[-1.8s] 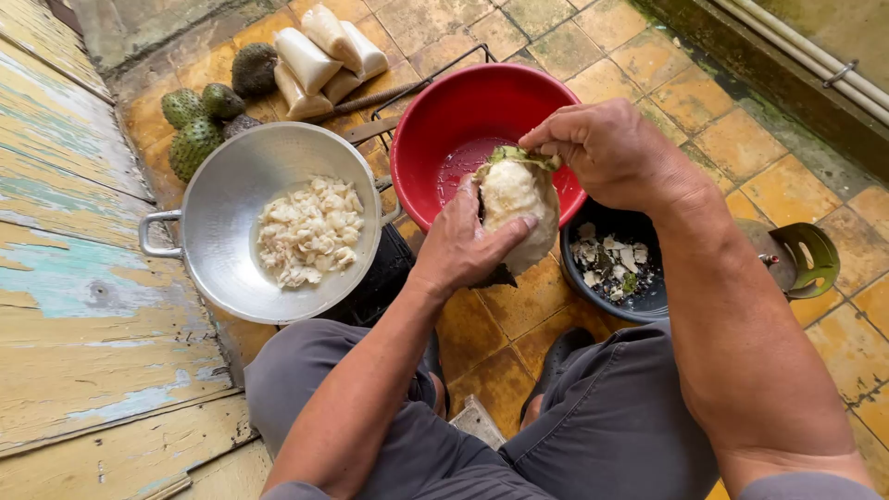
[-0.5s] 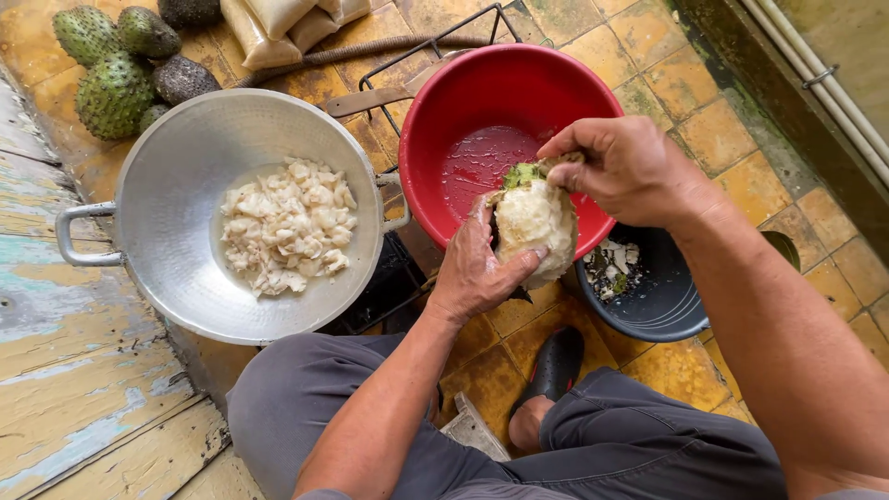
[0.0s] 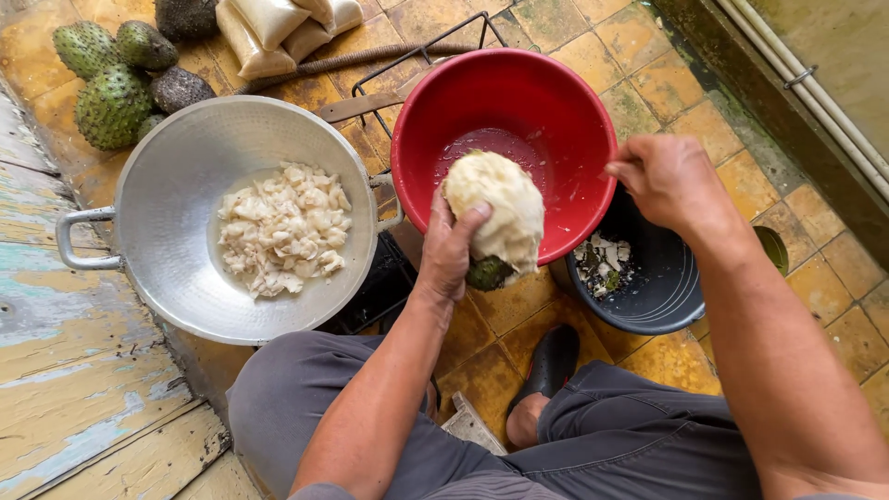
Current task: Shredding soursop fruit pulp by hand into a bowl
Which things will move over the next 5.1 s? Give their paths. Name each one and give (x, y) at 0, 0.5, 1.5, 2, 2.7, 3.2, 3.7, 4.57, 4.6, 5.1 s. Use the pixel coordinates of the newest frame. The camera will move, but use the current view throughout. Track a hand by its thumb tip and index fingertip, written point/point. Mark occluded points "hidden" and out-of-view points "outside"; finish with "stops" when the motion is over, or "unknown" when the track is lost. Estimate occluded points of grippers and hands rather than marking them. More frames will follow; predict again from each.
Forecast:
partly peeled soursop: (495, 215) (476, 198) (461, 182) (459, 179) (438, 174) (440, 175) (457, 175) (476, 177) (479, 177) (538, 172)
left hand: (485, 211)/(466, 169) (438, 183)/(437, 165) (451, 176)/(398, 170) (418, 172)/(411, 168) (369, 173)/(402, 153) (377, 175)/(408, 154) (409, 181)/(409, 168) (428, 184)/(403, 164) (428, 183)/(405, 161) (488, 208)/(480, 185)
right hand: (610, 171)/(614, 174) (671, 225)/(666, 227) (479, 249)/(494, 235) (496, 237)/(503, 239) (613, 239)/(632, 238) (648, 237)/(656, 232) (511, 233)/(527, 216) (542, 209)/(552, 205) (547, 206)/(556, 203) (622, 146)/(633, 148)

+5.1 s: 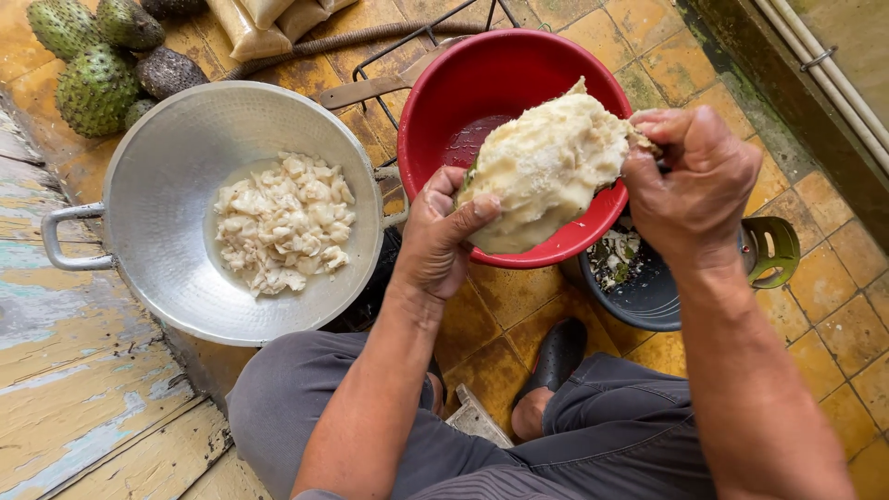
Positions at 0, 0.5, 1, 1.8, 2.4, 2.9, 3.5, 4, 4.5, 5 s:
partly peeled soursop: (545, 169) (518, 190) (519, 198) (533, 219) (528, 201) (537, 211) (495, 191) (529, 191) (536, 197) (526, 204)
left hand: (491, 211)/(480, 183) (498, 216)/(498, 163) (489, 233)/(501, 162) (502, 251)/(519, 177) (516, 249)/(500, 160) (535, 256)/(513, 162) (473, 201)/(486, 172) (539, 230)/(478, 163) (540, 235)/(487, 165) (512, 225)/(497, 173)
right hand: (635, 140)/(648, 143) (588, 132)/(599, 127) (611, 144)/(634, 130) (623, 188)/(614, 177) (607, 178)/(620, 119) (592, 182)/(597, 183) (686, 234)/(667, 230) (576, 194)/(588, 148) (593, 182)/(596, 175) (597, 179)/(600, 155)

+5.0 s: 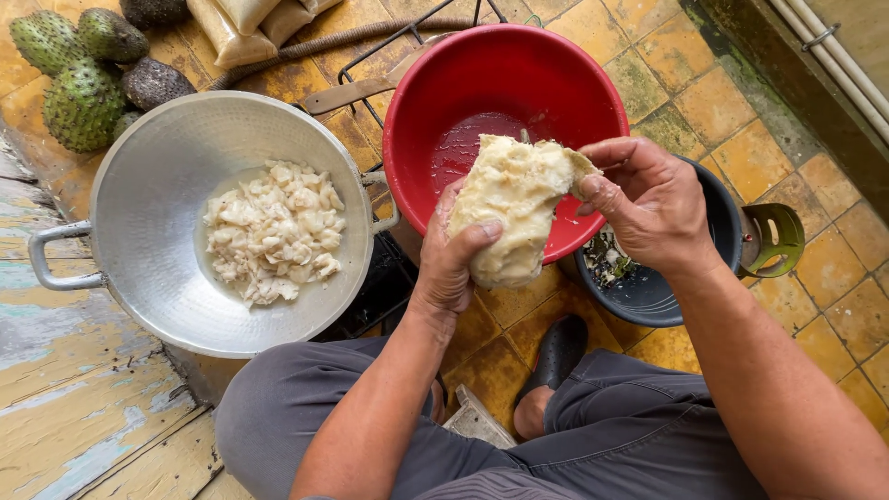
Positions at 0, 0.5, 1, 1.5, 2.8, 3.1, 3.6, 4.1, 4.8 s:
partly peeled soursop: (511, 206) (521, 206) (509, 234) (461, 184) (484, 179) (478, 172) (479, 173) (476, 179) (486, 182)
left hand: (496, 228)/(482, 175) (532, 245)/(500, 172) (471, 222)/(505, 196) (418, 188)/(449, 159) (460, 203)/(467, 190) (442, 187)/(466, 171) (451, 193)/(464, 176) (427, 187)/(460, 173) (443, 191)/(466, 178)
right hand: (582, 177)/(585, 153) (589, 187)/(582, 169) (618, 173)/(611, 166) (673, 218)/(672, 218) (558, 198)/(560, 186) (594, 186)/(558, 186) (557, 191)/(563, 185) (580, 189)/(561, 179) (565, 213)/(552, 209)

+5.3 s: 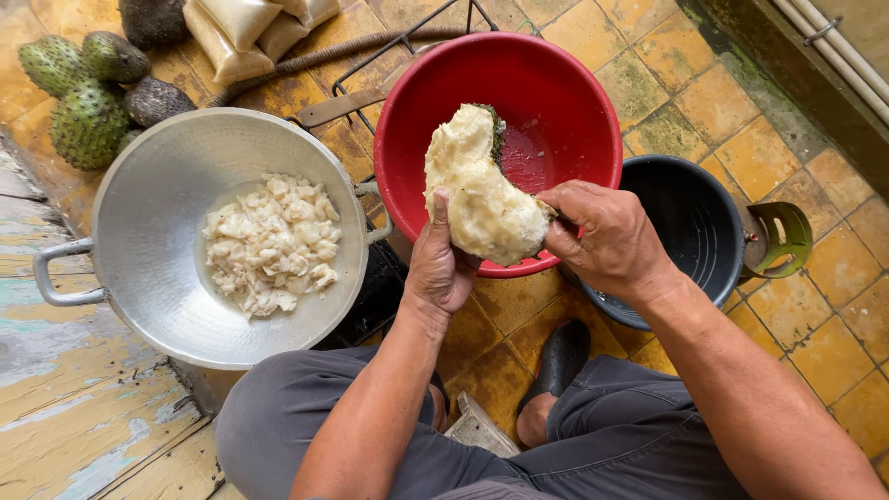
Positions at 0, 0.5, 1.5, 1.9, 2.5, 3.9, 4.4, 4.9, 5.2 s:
partly peeled soursop: (481, 190) (480, 192) (481, 202) (474, 207) (480, 181) (519, 195) stops
left hand: (440, 196)/(466, 187) (436, 194)/(467, 188) (429, 193)/(468, 184) (428, 197)/(475, 185) (418, 185)/(456, 164) (496, 213)/(482, 198) (504, 217)/(479, 199) (503, 227)/(484, 192) (504, 228)/(487, 191)
right hand: (546, 219)/(538, 214) (545, 215)/(543, 227) (545, 221)/(538, 232) (598, 225)/(580, 217) (683, 240)/(695, 218) (546, 265)/(542, 169) (537, 238)/(538, 179) (542, 233)/(539, 192) (540, 220)/(545, 198)

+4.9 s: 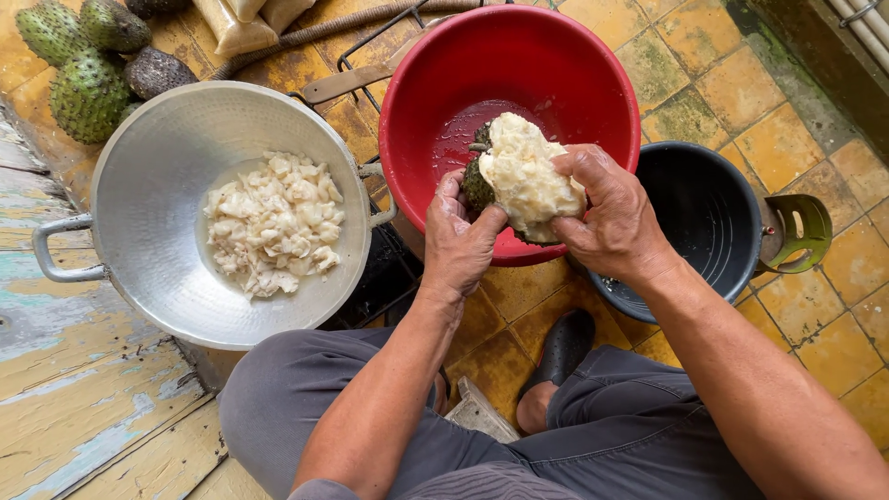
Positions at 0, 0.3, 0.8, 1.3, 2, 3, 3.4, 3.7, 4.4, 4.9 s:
partly peeled soursop: (525, 178) (531, 178) (514, 169) (489, 155) (499, 167) (519, 180) (529, 181) (513, 152) (498, 146) (499, 153)
left hand: (511, 209)/(492, 173) (513, 211)/(495, 172) (490, 185)/(475, 172) (471, 178)/(455, 174) (480, 183)/(468, 170) (510, 203)/(499, 171) (507, 193)/(498, 162) (483, 188)/(463, 149) (470, 177)/(452, 159) (464, 181)/(451, 160)
right hand: (551, 217)/(550, 174) (550, 203)/(556, 179) (553, 206)/(553, 133) (517, 202)/(537, 184) (513, 204)/(502, 159) (541, 186)/(530, 163) (551, 168)/(554, 156) (538, 192)/(571, 75) (500, 177)/(527, 144) (510, 182)/(532, 154)

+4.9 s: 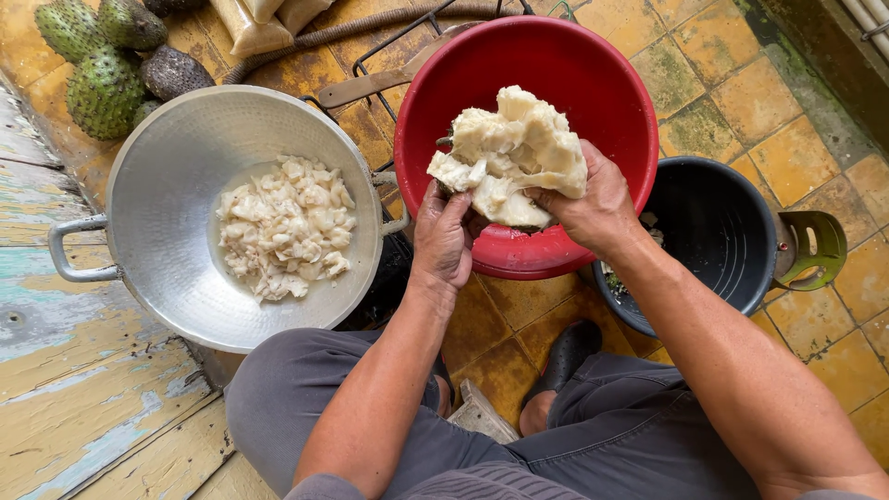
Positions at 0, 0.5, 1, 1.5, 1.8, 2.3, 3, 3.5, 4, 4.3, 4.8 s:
partly peeled soursop: (508, 158) (515, 162) (497, 178) (500, 184) (482, 191) (495, 198) (511, 209) (498, 213) (505, 217) (501, 209) (507, 206)
chunk of white soursop pulp: hidden hidden hidden hidden (549, 177) hidden hidden (570, 220) stops
left hand: (473, 186)/(461, 165) (464, 184)/(457, 162) (457, 174)/(455, 152) (463, 176)/(461, 159) (454, 172)/(454, 161) (470, 181)/(470, 160) (488, 191)/(497, 165) (482, 196)/(501, 170) (488, 194)/(503, 161) (483, 192)/(496, 151) (497, 195)/(503, 151)
right hand: (519, 188)/(541, 160) (533, 194)/(548, 167) (534, 197)/(529, 178) (520, 205)/(529, 178) (550, 206)/(546, 178) (514, 212)/(512, 128) (546, 182)/(539, 178) (541, 180)/(544, 178) (543, 182)/(546, 169) (537, 179)/(547, 182) (545, 161)/(545, 161)

